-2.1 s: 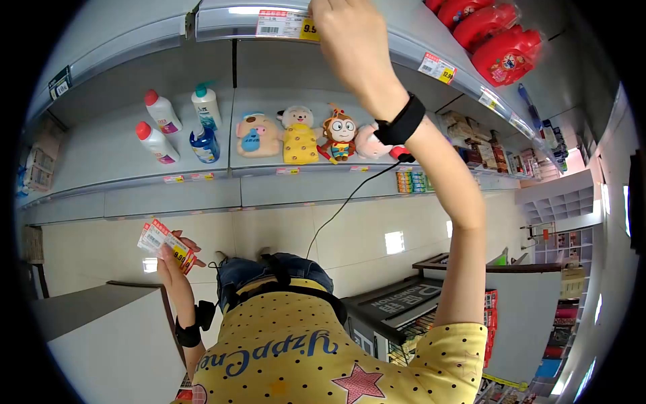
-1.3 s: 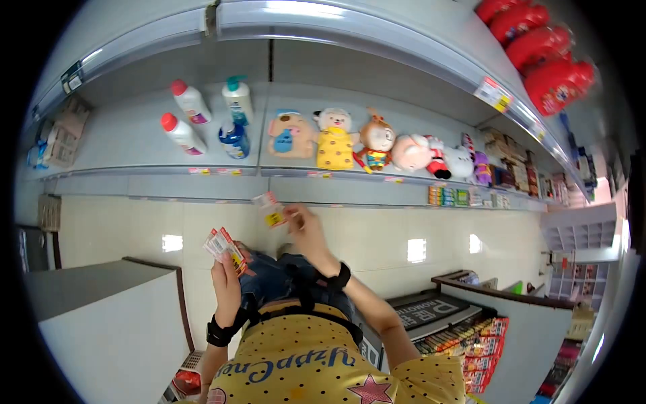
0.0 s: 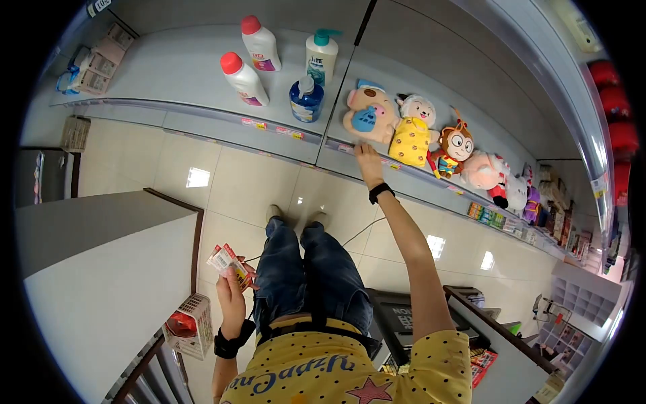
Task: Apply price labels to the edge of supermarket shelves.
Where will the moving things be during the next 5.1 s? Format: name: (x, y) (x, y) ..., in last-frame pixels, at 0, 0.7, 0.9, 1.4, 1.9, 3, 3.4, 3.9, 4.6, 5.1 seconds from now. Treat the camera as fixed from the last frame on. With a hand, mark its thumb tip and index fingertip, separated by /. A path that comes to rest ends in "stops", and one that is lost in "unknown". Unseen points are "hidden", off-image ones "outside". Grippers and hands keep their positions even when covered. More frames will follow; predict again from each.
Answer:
stack of price labels: (230, 266) (243, 252) (242, 236) (260, 243) (337, 274) (374, 266) (381, 263) (384, 264) (390, 268) (376, 266)
red and yellow price label: (456, 190) (456, 190) (456, 190) (456, 190) (456, 190) (456, 189) (456, 190) (458, 189) (446, 184) (442, 184)
left hand: (230, 264)/(243, 256) (238, 252)/(254, 246) (242, 235)/(260, 231) (260, 240)/(274, 234) (337, 273)/(344, 264) (377, 264)/(378, 256) (384, 261)/(384, 254) (388, 262)/(388, 256) (394, 266)/(393, 260) (379, 264)/(383, 259)
right hand: (361, 152)/(359, 147) (353, 175)/(354, 166) (367, 183)/(372, 173) (394, 172)/(395, 161) (397, 168)/(397, 164) (456, 197)/(458, 187) (456, 196)/(458, 187) (455, 191)/(456, 187) (443, 186)/(443, 183) (438, 198)/(440, 194)

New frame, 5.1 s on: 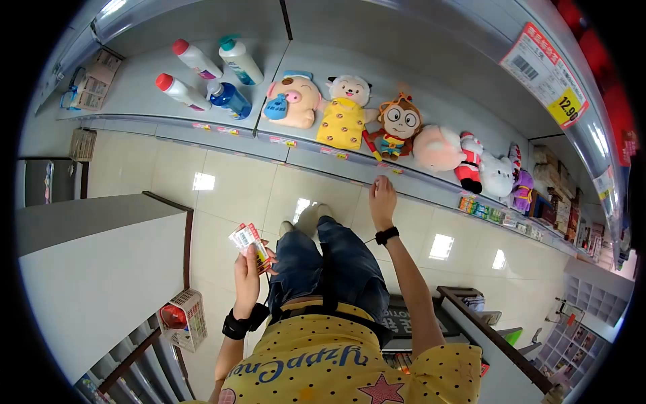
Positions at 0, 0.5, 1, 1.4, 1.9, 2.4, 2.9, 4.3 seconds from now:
stack of price labels: (251, 246) (220, 252) (170, 276) (167, 280) (174, 270) (215, 231) (241, 215) (256, 208)
left hand: (250, 244)/(266, 241) (218, 250)/(233, 252) (169, 275)/(184, 274) (165, 281)/(181, 278) (171, 269)/(187, 267) (215, 229)/(223, 231) (241, 213)/(246, 214) (256, 207)/(262, 207)
right hand: (375, 183)/(377, 177) (352, 230)/(354, 226) (237, 365)/(250, 364) (217, 383)/(226, 396) (273, 317)/(276, 326) (345, 215)/(346, 207) (351, 196)/(352, 189) (356, 186)/(358, 183)

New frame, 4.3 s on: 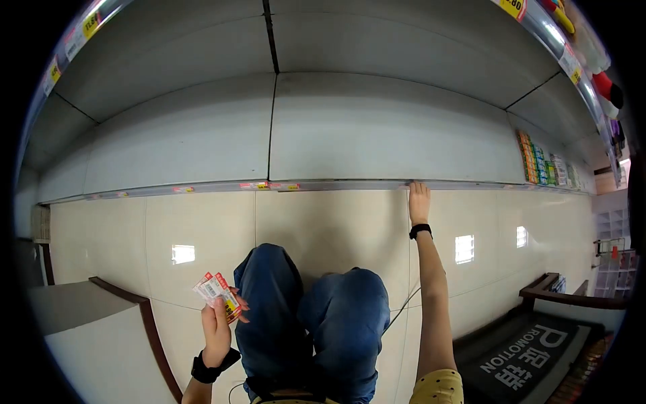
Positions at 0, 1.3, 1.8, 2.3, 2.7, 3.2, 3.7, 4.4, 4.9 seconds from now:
stack of price labels: (219, 296) (223, 266) (218, 282) (214, 296) (215, 298) (214, 282) (206, 259) (197, 295) (197, 295)
red and yellow price label: (416, 185) (226, 267) hidden hidden hidden hidden hidden hidden hidden
red and yellow price label: (286, 187) (286, 187) (282, 186) (285, 187) (286, 186) (264, 189) (220, 261) hidden hidden
left hand: (217, 294)/(236, 289) (224, 263)/(244, 259) unknown
right hand: (412, 188)/(412, 182) (237, 255)/(237, 253) (289, 200)/(281, 183) (291, 199)/(287, 182) (289, 193)/(286, 182) (272, 189)/(271, 187) (222, 251)/(222, 249) (242, 196)/(241, 181) (241, 186)/(240, 184)

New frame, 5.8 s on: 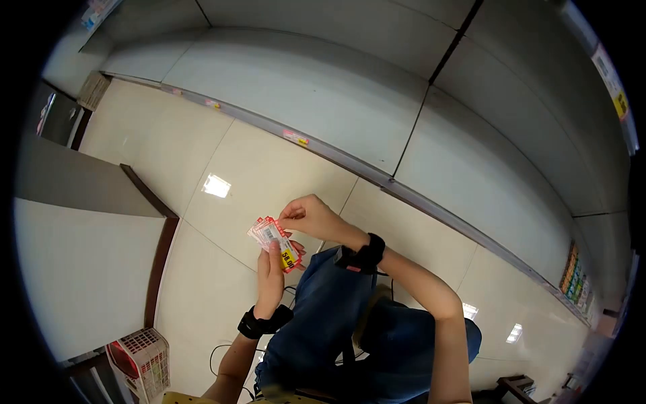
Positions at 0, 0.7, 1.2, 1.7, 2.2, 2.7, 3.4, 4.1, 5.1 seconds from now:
stack of price labels: (272, 241) (244, 276) (245, 274) (251, 249) (272, 262) (347, 283) hidden hidden hidden
red and yellow price label: (296, 137) (295, 137) (301, 137) (349, 205) (502, 298) (492, 364) outside hidden hidden
left hand: (270, 240)/(289, 236) (242, 271)/(255, 264) (241, 269)/(255, 264) (253, 251)/(268, 245) (276, 250)/(287, 245) (353, 283)/(348, 272) unknown
right hand: (280, 222)/(279, 221) (299, 147)/(301, 134) (308, 139)/(308, 138) (359, 210)/(356, 207) (509, 295)/(508, 294) (489, 371)/(487, 370) outside unknown

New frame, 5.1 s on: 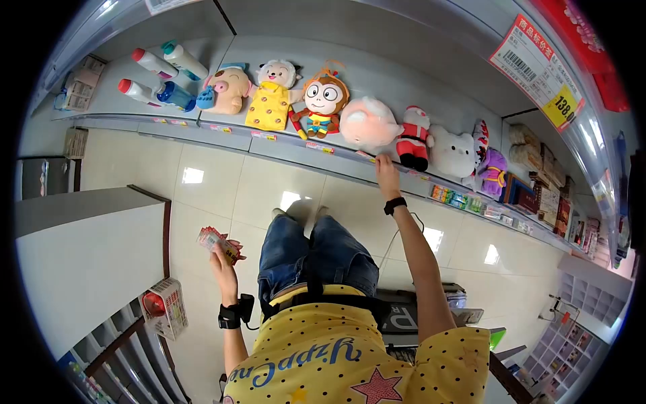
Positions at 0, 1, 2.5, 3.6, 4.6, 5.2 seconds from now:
stack of price labels: (219, 244) (253, 229) (321, 222) (411, 237) (415, 255) (410, 257)
red and yellow price label: hidden hidden (335, 225) (477, 208) (461, 185) (465, 190)
left hand: (215, 243)/(226, 236) (243, 230)/(256, 224) (315, 219)/(323, 216) (413, 238)/(414, 237) (420, 254)/(417, 250) (413, 257)/(412, 251)
right hand: (377, 158)/(378, 156) (330, 187)/(327, 184) (342, 211)/(341, 206) (478, 204)/(478, 203) (462, 183)/(462, 181) (464, 186)/(463, 185)

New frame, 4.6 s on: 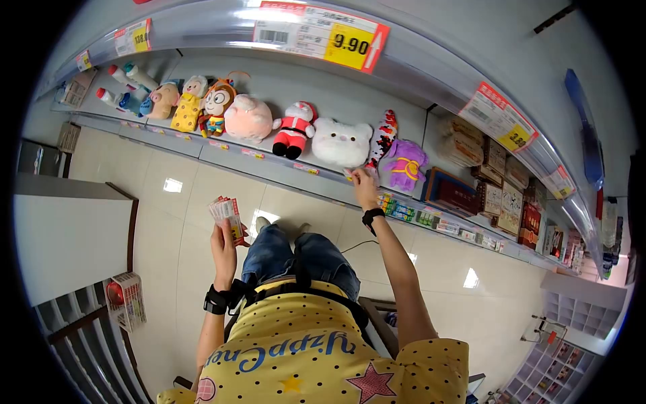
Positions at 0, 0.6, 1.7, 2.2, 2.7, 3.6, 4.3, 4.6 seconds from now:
stack of price labels: (228, 219) (223, 220) (221, 223) (241, 202) (256, 203) (272, 185) (244, 196) (243, 198)
red and yellow price label: (350, 175) (353, 180) (342, 180) (371, 190) stops
3.80 price label: (499, 117) (499, 117) (499, 117) (505, 124) (509, 127) (283, 193) hidden hidden
left hand: (226, 216)/(239, 218) (220, 217)/(233, 218) (217, 221)/(228, 221) (239, 202)/(253, 203) (253, 202)/(269, 204) (270, 196)/(282, 188) (240, 196)/(257, 188) (238, 198)/(255, 192)
right hand: (355, 173)/(356, 172) (355, 176)/(355, 175) (341, 181)/(341, 178) (514, 149)/(536, 135) (534, 136)/(546, 131) (308, 201)/(314, 194) (570, 202)/(583, 196) (577, 198)/(583, 195)

